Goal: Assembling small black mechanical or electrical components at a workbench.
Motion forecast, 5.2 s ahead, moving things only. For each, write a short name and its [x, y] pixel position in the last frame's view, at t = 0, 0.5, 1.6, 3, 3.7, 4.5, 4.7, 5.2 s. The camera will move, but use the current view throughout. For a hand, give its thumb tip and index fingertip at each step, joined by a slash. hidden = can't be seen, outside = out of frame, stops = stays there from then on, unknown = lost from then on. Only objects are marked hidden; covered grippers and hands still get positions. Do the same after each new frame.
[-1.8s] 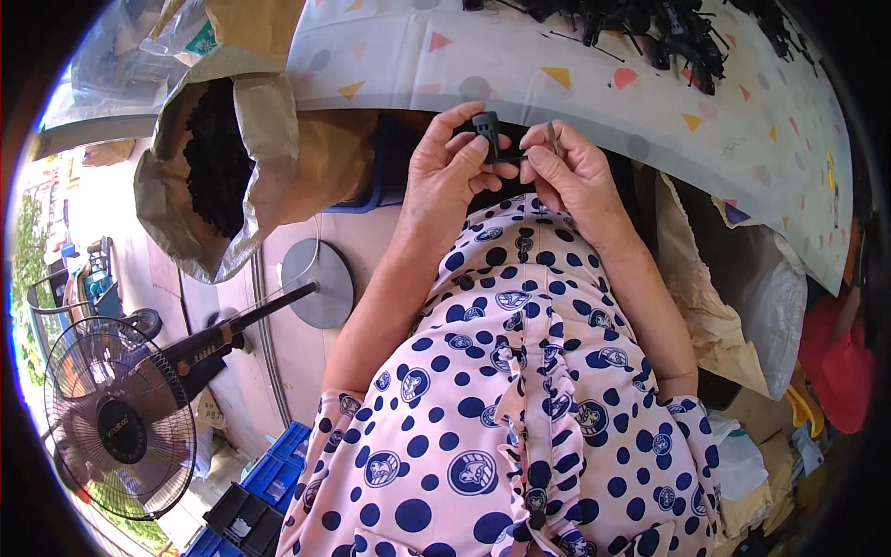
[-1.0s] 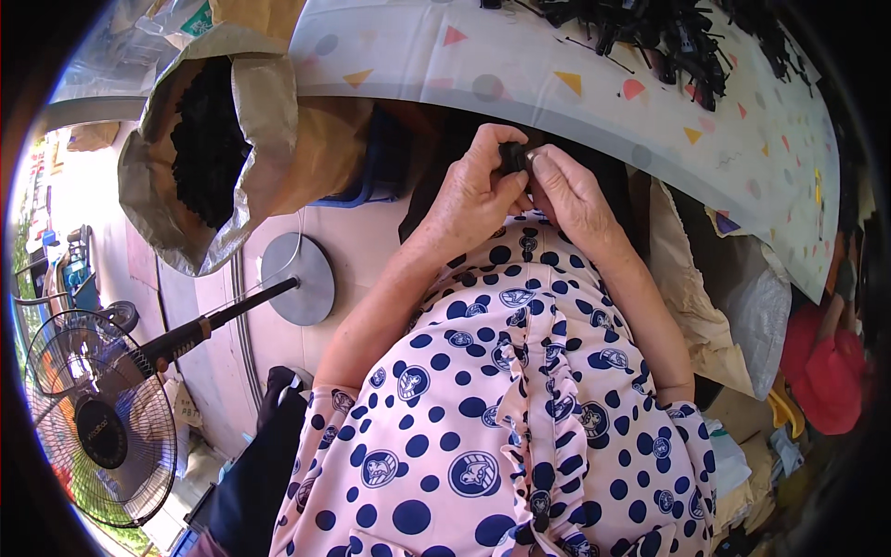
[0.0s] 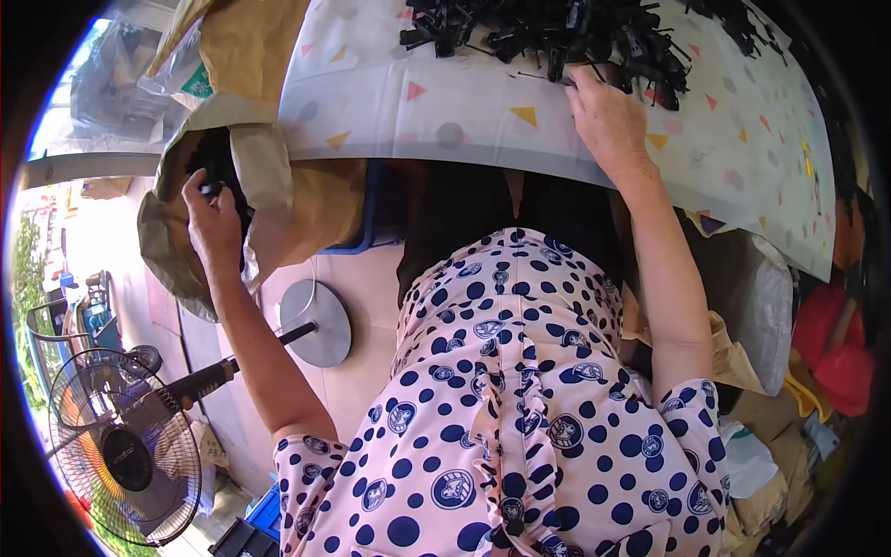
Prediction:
small metal trimming blade: [505, 196] [509, 197] [488, 189] [511, 172] [482, 181] [605, 91] [593, 116] [543, 133]
small black plastic part: [557, 64] [490, 146] [484, 192] [496, 184] [476, 186] hidden hidden hidden
small black plastic part: hidden [614, 79] [614, 79] [614, 79] [614, 79] [567, 68] [546, 90] [509, 141]
left hand: [226, 188]/[203, 174] [497, 173]/[482, 127] [484, 204]/[477, 177] [498, 203]/[506, 169] [475, 194]/[481, 159] [326, 154]/[289, 120] [521, 162]/[493, 89] [517, 162]/[512, 112]
right hand: [568, 92]/[576, 74] [518, 174]/[516, 169] [491, 193]/[490, 195] [514, 178]/[495, 185] [482, 182]/[467, 176] [594, 95]/[607, 106] [578, 121]/[587, 144] [541, 139]/[539, 166]

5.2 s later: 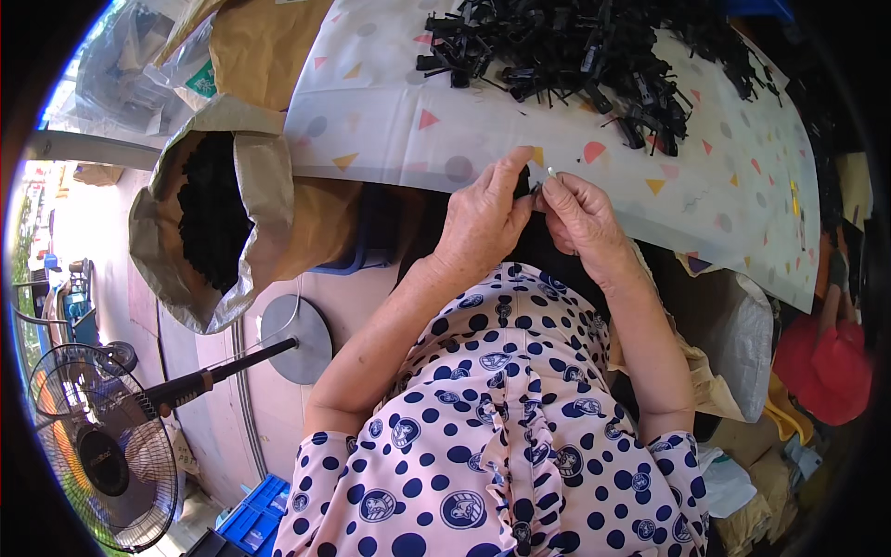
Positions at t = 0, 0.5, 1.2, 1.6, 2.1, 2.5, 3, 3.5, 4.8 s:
small metal trimming blade: [551, 174] [502, 200] [513, 202] [535, 198] [527, 211] [496, 224] [495, 228] [510, 220] hidden
small black plastic part: [523, 182] [484, 205] [474, 189] [504, 218] [495, 240] [481, 224] [491, 232] [510, 220] [182, 233]
left hand: [522, 199]/[522, 150] [505, 218]/[503, 191] [488, 206]/[488, 181] [493, 212]/[506, 182] [508, 252]/[520, 215] [489, 236]/[493, 202] [488, 246]/[496, 209] [501, 234]/[509, 200] [173, 238]/[185, 218]
right hand: [549, 180]/[543, 205] [508, 205]/[503, 210] [513, 207]/[502, 210] [525, 211]/[509, 207] [502, 227]/[498, 222] [502, 224]/[485, 215] [499, 229]/[483, 215] [513, 227]/[495, 220] [490, 236]/[485, 241]

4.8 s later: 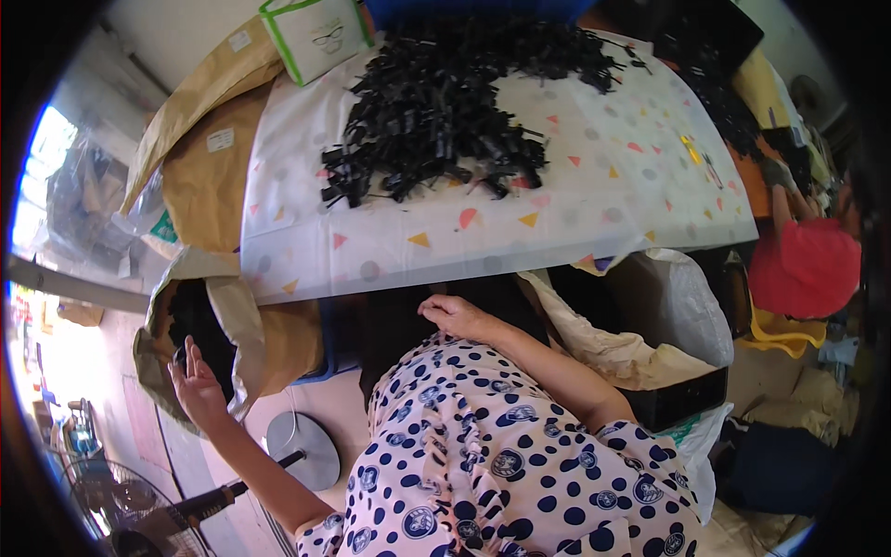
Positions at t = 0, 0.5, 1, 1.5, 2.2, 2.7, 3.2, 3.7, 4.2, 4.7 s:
small metal trimming blade: hidden hidden hidden hidden hidden [418, 290] [441, 289] [427, 301] [422, 308] [429, 295]
small black plastic part: hidden hidden [371, 195] [375, 212] [382, 199] [405, 275] [420, 300] [415, 308] [415, 311] [387, 305]
left hand: [174, 363]/[180, 347] [297, 269]/[290, 253] [371, 197]/[364, 181] [374, 225]/[369, 203] [385, 208]/[385, 193] [413, 296]/[410, 264] [426, 319]/[418, 288] [424, 322]/[417, 297] [422, 323]/[413, 301] [397, 304]/[393, 294]
right hand: [421, 311]/[422, 317] [486, 253]/[479, 252] [502, 189]/[500, 190] [501, 194]/[500, 195] [460, 216]/[456, 195] [420, 296]/[419, 289] [426, 308]/[434, 307] [428, 304]/[430, 315] [423, 310]/[423, 314] [426, 300]/[420, 305]

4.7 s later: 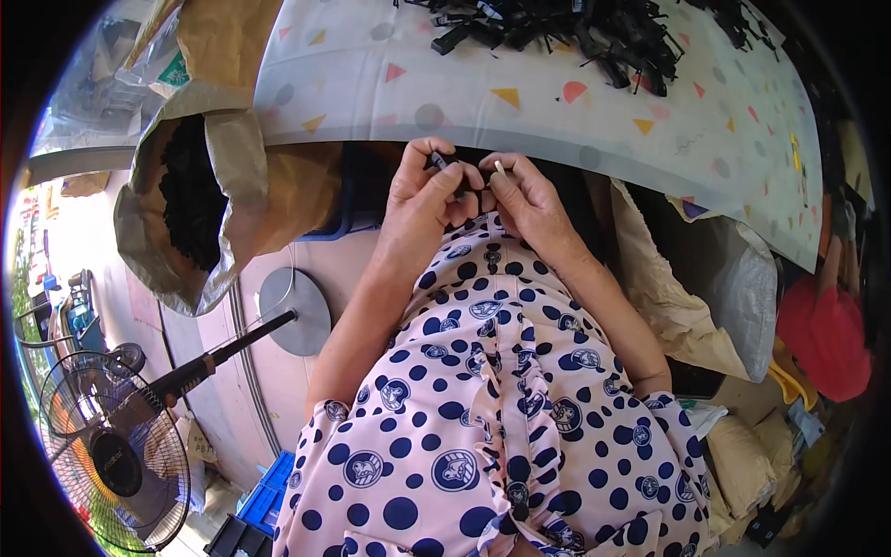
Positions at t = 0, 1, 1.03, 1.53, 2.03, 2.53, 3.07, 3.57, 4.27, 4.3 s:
small metal trimming blade: [500, 168] [486, 170] [486, 170] [479, 171] [480, 172] [535, 87] [597, 0] [532, 145] [509, 170] [508, 172]
small black plastic part: [444, 167] [480, 182] [479, 178] [474, 169] [473, 178] [465, 199] hidden hidden hidden hidden
small black plastic part: hidden hidden hidden hidden [491, 9] [493, 11] [539, 9] [502, 141] [490, 171] [489, 172]
left hand: [458, 168]/[456, 154] [483, 198]/[492, 161] [481, 196]/[489, 159] [475, 185]/[479, 152] [471, 186]/[475, 152] [473, 197]/[484, 192] [482, 164]/[486, 172] [526, 175]/[503, 126] [503, 189]/[498, 160] [503, 190]/[498, 163]
right hand: [496, 174]/[483, 177] [499, 171]/[482, 171] [501, 169]/[481, 172] [483, 171]/[467, 161] [482, 175]/[465, 163] [502, 39]/[505, 18] [584, 6]/[562, 14] [520, 158]/[512, 153] [516, 173]/[507, 182] [514, 175]/[506, 183]

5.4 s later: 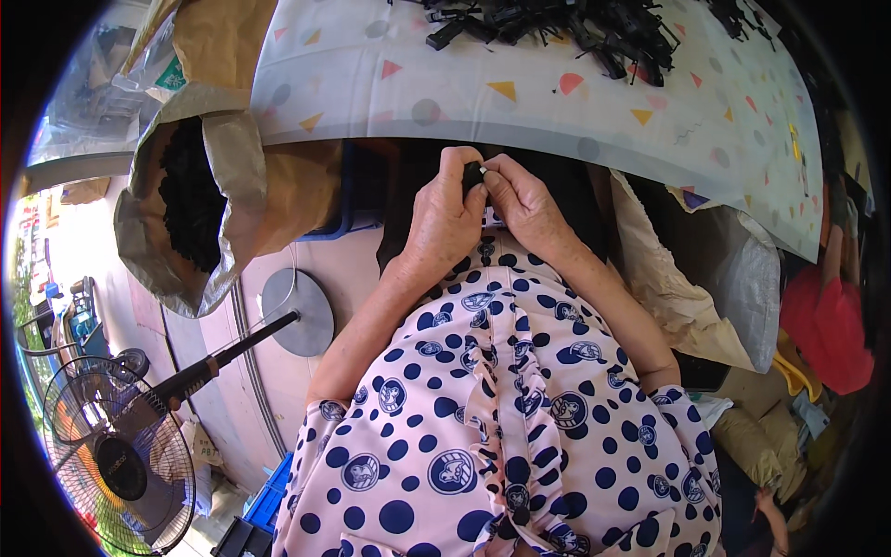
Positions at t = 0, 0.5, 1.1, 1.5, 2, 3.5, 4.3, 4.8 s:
small metal trimming blade: [483, 170] hidden hidden hidden hidden [734, 144] hidden hidden
small black plastic part: hidden hidden [454, 232] [455, 233] [451, 230] [446, 219] [454, 221] [477, 233]
small black plastic part: [472, 175] [458, 173] [469, 191] [468, 194] [464, 193] [461, 195] [479, 180] [504, 182]
left hand: [478, 188]/[473, 161] [472, 176]/[469, 161] [466, 184]/[477, 171] [470, 188]/[475, 176] [465, 187]/[473, 175] [454, 186]/[465, 172] [469, 177]/[480, 157] [492, 177]/[506, 154]
right hand: [485, 175]/[477, 179] [492, 185]/[494, 175] [553, 98]/[561, 85] [510, 59]/[517, 54] [504, 53]/[505, 46] [712, 146]/[710, 146] [705, 222]/[709, 228] [562, 232]/[580, 166]

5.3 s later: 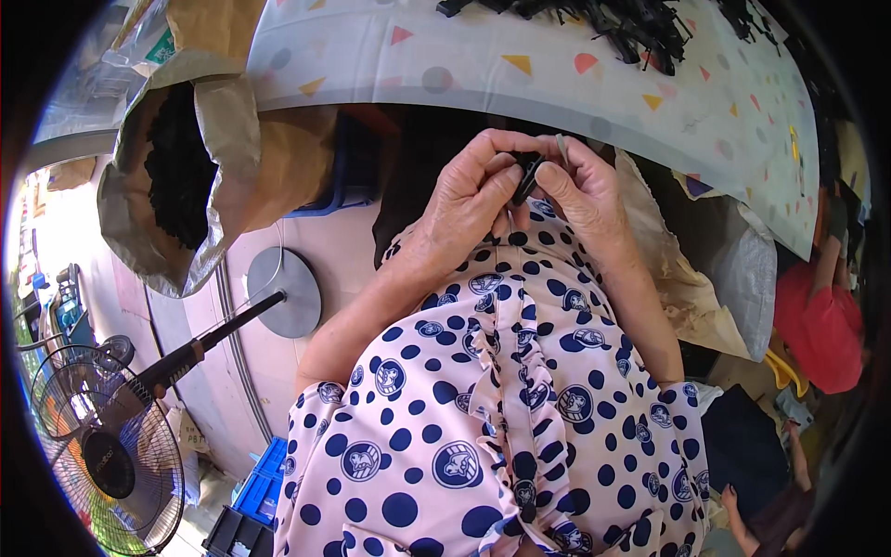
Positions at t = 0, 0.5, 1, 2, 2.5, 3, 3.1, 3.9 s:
small metal trimming blade: [562, 148] [549, 143] [503, 156] [501, 15] outside [530, 52] [535, 61] [491, 109]
small black plastic part: [526, 178] [515, 172] [496, 149] [226, 118] hidden hidden hidden hidden
small black plastic part: hidden hidden hidden hidden outside [488, 56] [503, 73] [470, 115]
left hand: [516, 166]/[536, 150] [522, 184]/[531, 145] [496, 171]/[497, 132] [246, 133]/[230, 104] [339, 90]/[300, 52] [518, 89]/[492, 29] [522, 101]/[513, 39] [480, 133]/[471, 96]
right hand: [540, 168]/[530, 143] [524, 163]/[518, 162] [513, 156]/[490, 145] [486, 61]/[482, 44] outside [506, 62]/[502, 66] [508, 74]/[513, 73] [497, 112]/[493, 126]

